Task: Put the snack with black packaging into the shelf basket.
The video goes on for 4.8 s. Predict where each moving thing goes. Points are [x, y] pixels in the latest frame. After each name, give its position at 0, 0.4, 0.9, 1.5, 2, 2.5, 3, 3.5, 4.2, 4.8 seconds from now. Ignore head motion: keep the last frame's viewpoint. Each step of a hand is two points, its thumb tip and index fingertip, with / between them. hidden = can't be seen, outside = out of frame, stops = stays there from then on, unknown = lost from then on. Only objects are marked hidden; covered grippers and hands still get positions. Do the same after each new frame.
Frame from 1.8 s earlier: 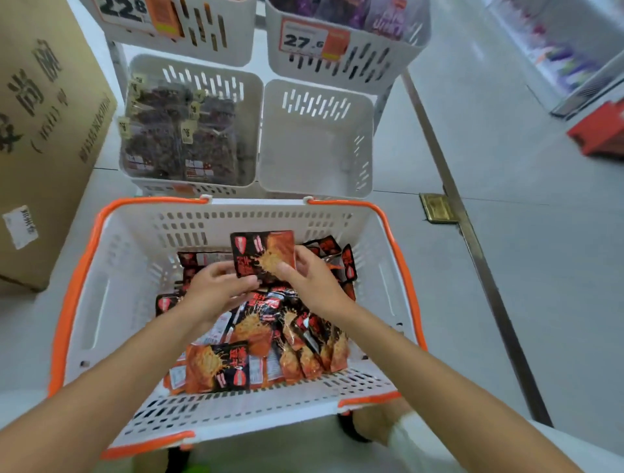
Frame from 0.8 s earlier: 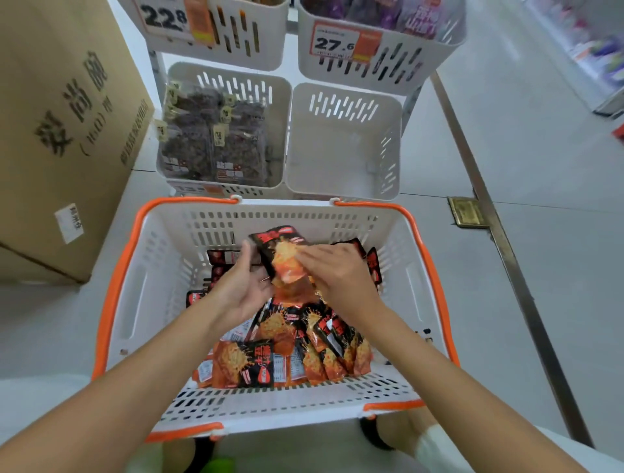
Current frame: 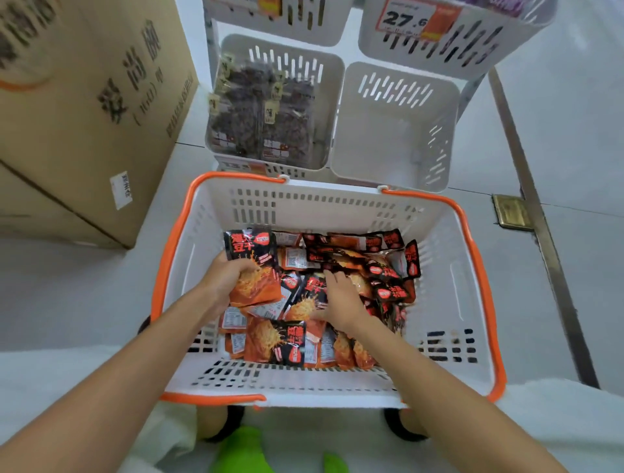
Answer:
bunch of black and orange snack packets: [253, 265] [291, 269] [243, 267] [300, 263] [351, 171] stops
left hand: [258, 270]/[255, 258] [280, 247]/[288, 258] [253, 262]/[245, 248] [305, 225]/[313, 236] [362, 200]/[345, 151] [340, 180]/[331, 140] [336, 173]/[330, 147] [310, 236]/[311, 219] [306, 281]/[301, 277] [309, 249]/[298, 272]
right hand: [311, 314]/[329, 272] [318, 249]/[317, 249] [294, 350]/[294, 337] [293, 236]/[300, 225] [358, 183]/[352, 156] [356, 178]/[355, 169] [354, 177]/[348, 162] [364, 305]/[371, 258] [370, 274]/[369, 260] [357, 286]/[356, 279]

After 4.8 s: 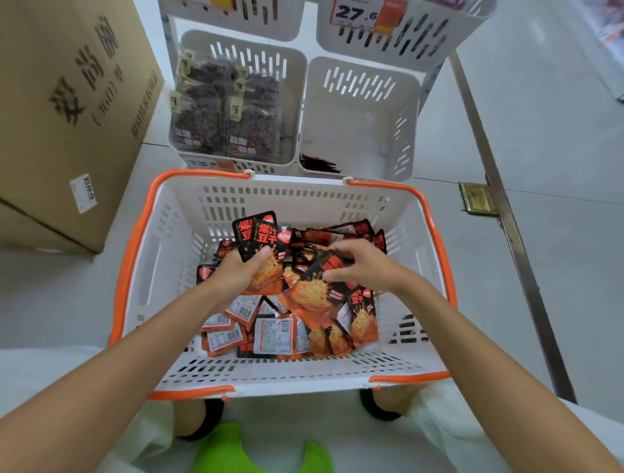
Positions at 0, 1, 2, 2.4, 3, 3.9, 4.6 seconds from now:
bunch of black and orange snack packets: [260, 250] [351, 113] [322, 148] stops
bunch of black and orange snack packets: hidden hidden hidden hidden [280, 269] [245, 256] [290, 193]
left hand: [275, 241]/[268, 266] [333, 157]/[320, 112] [312, 169]/[302, 143] [286, 192]/[294, 176] [287, 258]/[270, 259] [242, 236]/[248, 248] [300, 228]/[300, 198]
right hand: [325, 275]/[323, 269] [353, 128]/[359, 112] [328, 145]/[331, 121] [315, 290]/[321, 254] [281, 274]/[277, 274] [250, 286]/[244, 254] [296, 189]/[315, 164]

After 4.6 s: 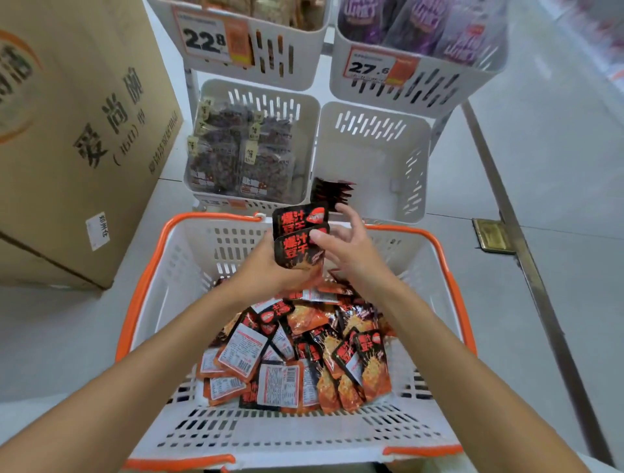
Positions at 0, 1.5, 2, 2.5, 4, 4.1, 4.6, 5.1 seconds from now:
bunch of black and orange snack packets: [300, 241] [331, 168] [333, 174] stops
bunch of black and orange snack packets: hidden hidden hidden [246, 305] [262, 310] [265, 318] [277, 323] [281, 280]
left hand: [309, 277]/[310, 245] [327, 205]/[312, 168] [273, 263]/[279, 250] [239, 312]/[240, 299] [267, 300]/[270, 298] [267, 308]/[269, 305] [273, 293]/[274, 305] [295, 273]/[299, 272]
right hand: [306, 238]/[326, 210] [336, 178]/[345, 157] [344, 306]/[334, 290] [310, 302]/[310, 271] [334, 330]/[343, 299] [350, 368]/[359, 318] [299, 295]/[301, 277] [290, 271]/[296, 255]

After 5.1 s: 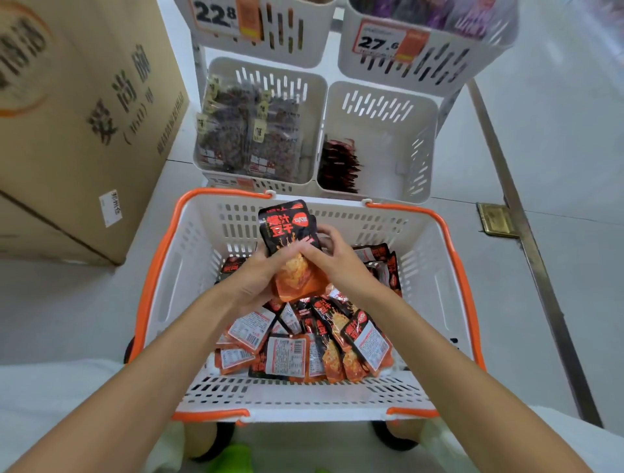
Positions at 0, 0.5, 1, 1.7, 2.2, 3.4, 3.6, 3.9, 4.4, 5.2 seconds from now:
bunch of black and orange snack packets: [293, 249] [336, 173] [393, 126] [343, 136] stops
bunch of black and orange snack packets: hidden hidden hidden hidden hidden [342, 309] [313, 280] [281, 292] [280, 291] [276, 284]
left hand: [305, 243]/[308, 245] [332, 212]/[336, 157] [360, 162]/[343, 106] [338, 189]/[313, 136] [338, 188]/[313, 136] [293, 283]/[276, 253] [323, 288]/[311, 266] [286, 292]/[285, 298] [283, 309]/[283, 294] [284, 272]/[283, 284]
right hand: [300, 244]/[305, 230] [336, 203]/[355, 131] [397, 133]/[404, 121] [336, 146]/[342, 121] [337, 150]/[347, 128] [339, 296]/[352, 285] [319, 268]/[320, 266] [370, 360]/[365, 334] [313, 303]/[327, 283] [292, 294]/[280, 280]

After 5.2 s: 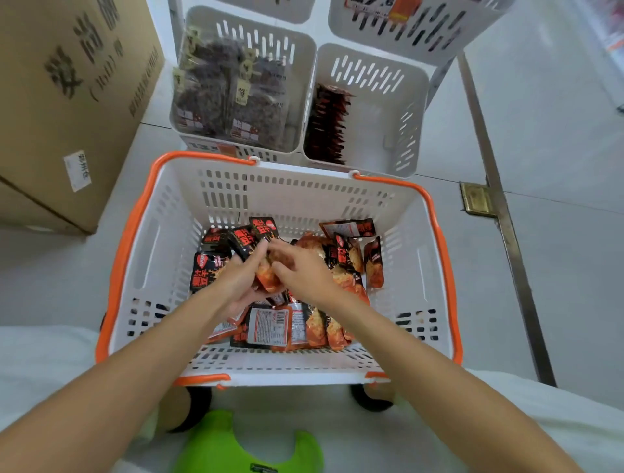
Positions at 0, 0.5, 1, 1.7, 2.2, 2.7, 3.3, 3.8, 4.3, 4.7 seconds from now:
bunch of black and orange snack packets: [259, 254] [252, 251] [295, 229] [391, 107] [361, 161] [359, 162] [355, 164] [358, 159] stops
bunch of black and orange snack packets: hidden hidden hidden hidden hidden hidden hidden hidden [336, 277] [269, 256]
left hand: [268, 241]/[267, 254] [251, 259]/[247, 257] [315, 234]/[302, 233] [384, 134]/[381, 87] [332, 177]/[327, 109] [332, 174]/[321, 111] [331, 175]/[320, 114] [337, 164]/[327, 130] [272, 256]/[278, 233] [274, 259]/[267, 259]
right hand: [275, 263]/[263, 249] [332, 282]/[331, 238] [292, 216]/[307, 202] [399, 105]/[401, 95] [362, 150]/[357, 148] [357, 164]/[354, 152] [353, 164]/[351, 157] [361, 149]/[363, 129] [326, 283]/[335, 256] [321, 283]/[318, 238]

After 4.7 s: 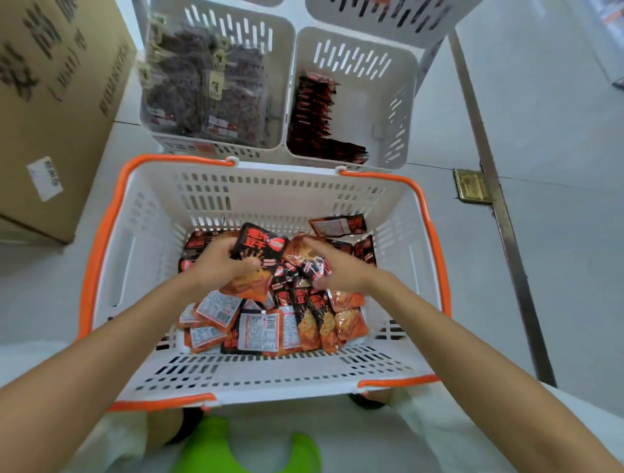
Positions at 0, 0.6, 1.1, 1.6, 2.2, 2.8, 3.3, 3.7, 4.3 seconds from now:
bunch of black and orange snack packets: [254, 260] [278, 271] [233, 255] [257, 228] [285, 183] [389, 100] [345, 139] stops
left hand: [260, 263]/[253, 263] [292, 264]/[286, 248] [252, 260]/[231, 250] [258, 217]/[261, 224] [282, 221]/[290, 200] [355, 130]/[347, 71] [324, 168]/[314, 102] [328, 158]/[316, 104] [262, 235]/[264, 215]
right hand: [311, 284]/[306, 238] [288, 270]/[297, 271] [310, 274]/[322, 258] [265, 217]/[275, 203] [288, 179]/[316, 138] [391, 115]/[399, 92] [339, 146]/[339, 130] [343, 141]/[352, 114] [316, 291]/[335, 251]

